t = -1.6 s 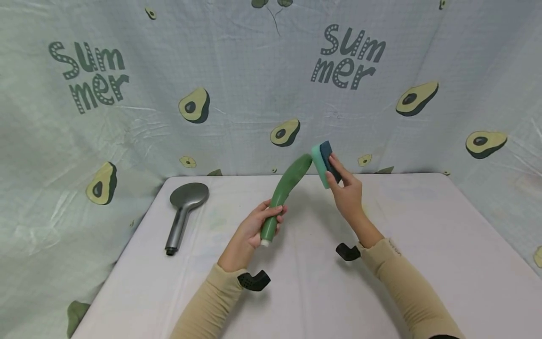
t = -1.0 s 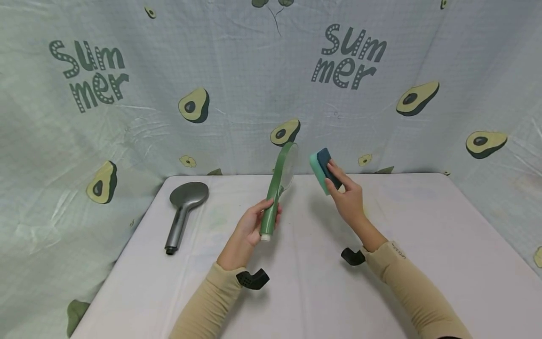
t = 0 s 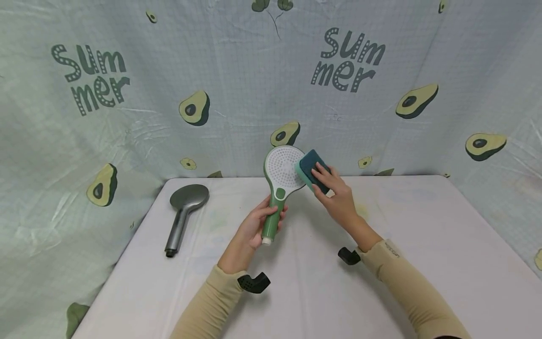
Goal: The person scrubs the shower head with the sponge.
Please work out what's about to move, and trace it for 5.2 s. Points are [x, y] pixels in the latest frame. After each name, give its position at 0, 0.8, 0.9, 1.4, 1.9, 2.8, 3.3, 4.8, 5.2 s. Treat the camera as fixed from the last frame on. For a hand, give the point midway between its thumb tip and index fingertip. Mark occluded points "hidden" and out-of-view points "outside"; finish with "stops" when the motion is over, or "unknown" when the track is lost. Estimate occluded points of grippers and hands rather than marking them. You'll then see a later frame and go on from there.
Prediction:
green shower head: [280, 189] [286, 194] [287, 194] [289, 196] [293, 199] [295, 199] [295, 201] [283, 191] [287, 195]
blue and green sponge: [313, 171] [311, 174] [307, 177] [317, 165] [291, 180] [310, 166] [305, 169] [297, 183] [323, 165]
left hand: [274, 199] [275, 201] [276, 201] [277, 202] [281, 205] [283, 206] [284, 208] [270, 197] [275, 201]
right hand: [310, 178] [305, 182] [301, 186] [308, 175] [288, 188] [301, 176] [300, 179] [293, 194] [315, 173]

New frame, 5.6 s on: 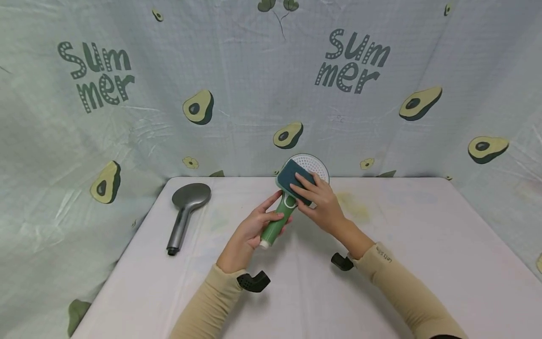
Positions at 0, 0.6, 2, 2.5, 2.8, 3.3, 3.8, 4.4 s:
blue and green sponge: [296, 181] [308, 171] [306, 172] [311, 169] [295, 184] [322, 168] [306, 176] [332, 168]
left hand: [279, 202] [283, 206] [283, 205] [284, 207] [284, 206] [280, 205] [275, 201] [270, 195]
right hand: [293, 191] [303, 181] [300, 181] [302, 178] [291, 193] [312, 178] [300, 187] [325, 176]

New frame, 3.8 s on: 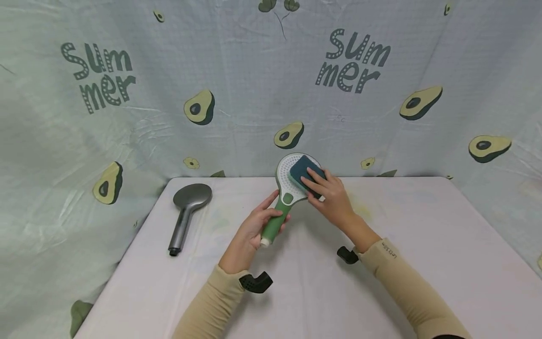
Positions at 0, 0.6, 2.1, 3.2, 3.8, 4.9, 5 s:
green shower head: [289, 194] [284, 191] [258, 188] [259, 189] [257, 190] [248, 185] [248, 185]
blue and green sponge: [307, 175] [333, 168] [321, 179] [296, 198] [290, 201] [297, 201] [291, 198]
left hand: [276, 200] [271, 195] [258, 189] [258, 191] [254, 192] [242, 186] [244, 186]
right hand: [301, 186] [326, 176] [315, 187] [293, 210] [290, 215] [294, 214] [289, 212]

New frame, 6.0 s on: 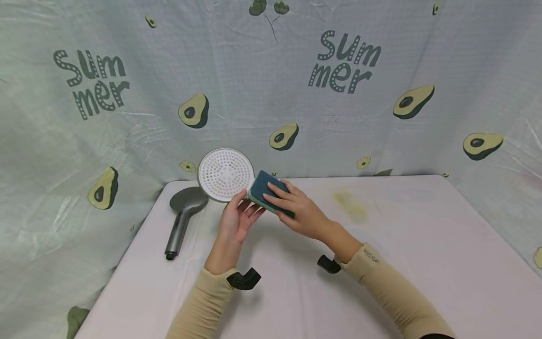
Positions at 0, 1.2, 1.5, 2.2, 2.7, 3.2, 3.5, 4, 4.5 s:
green shower head: [246, 187] [248, 188] [251, 189] [251, 191] [246, 187] [238, 187] [230, 185] [241, 187] [251, 192]
blue and green sponge: [270, 192] [288, 201] [279, 193] [272, 194] [289, 201] [285, 200] [291, 196] [281, 198] [275, 195]
left hand: [243, 189] [244, 190] [247, 189] [248, 190] [240, 188] [233, 188] [226, 187] [236, 189] [247, 192]
right hand: [268, 207] [287, 201] [277, 207] [270, 210] [285, 214] [283, 214] [288, 210] [279, 211] [273, 210]

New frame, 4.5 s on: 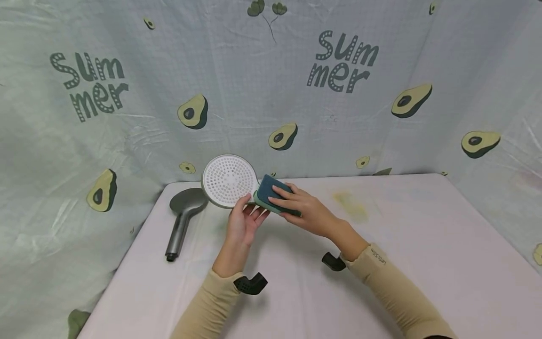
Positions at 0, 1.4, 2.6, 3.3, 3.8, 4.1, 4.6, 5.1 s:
green shower head: [251, 192] [251, 192] [242, 191] [240, 191] [243, 190] [251, 188] stops
blue and green sponge: [275, 195] [280, 198] [302, 189] [300, 193] [300, 194] [299, 193] [297, 196] [296, 200]
left hand: [247, 192] [248, 194] [245, 194] [236, 186] [232, 184] [245, 189] [247, 189] [243, 189]
right hand: [273, 210] [278, 210] [300, 197] [299, 201] [298, 203] [298, 203] [296, 206] [294, 213]

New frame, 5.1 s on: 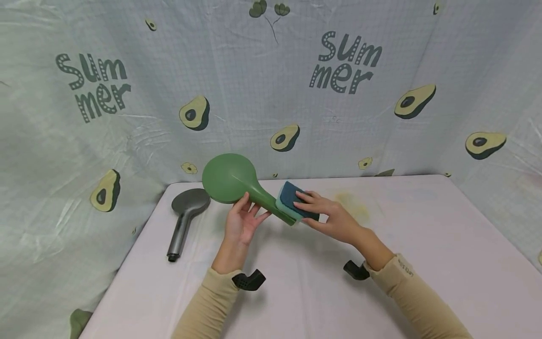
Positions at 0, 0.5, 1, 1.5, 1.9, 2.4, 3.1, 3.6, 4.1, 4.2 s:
green shower head: [249, 190] [252, 192] [258, 197] [253, 194] [253, 194] [259, 192] [261, 194] [245, 190] stops
blue and green sponge: [297, 202] [293, 205] [279, 200] [285, 206] [284, 205] [288, 200] [289, 201] [287, 205] [281, 205] [288, 207]
left hand: [244, 190] [239, 190] [250, 194] [244, 192] [241, 192] [245, 191] [246, 192] [233, 189] stops
right hand: [296, 214] [290, 218] [275, 218] [281, 223] [282, 221] [287, 210] [287, 204] [283, 221] [279, 219] [284, 221]

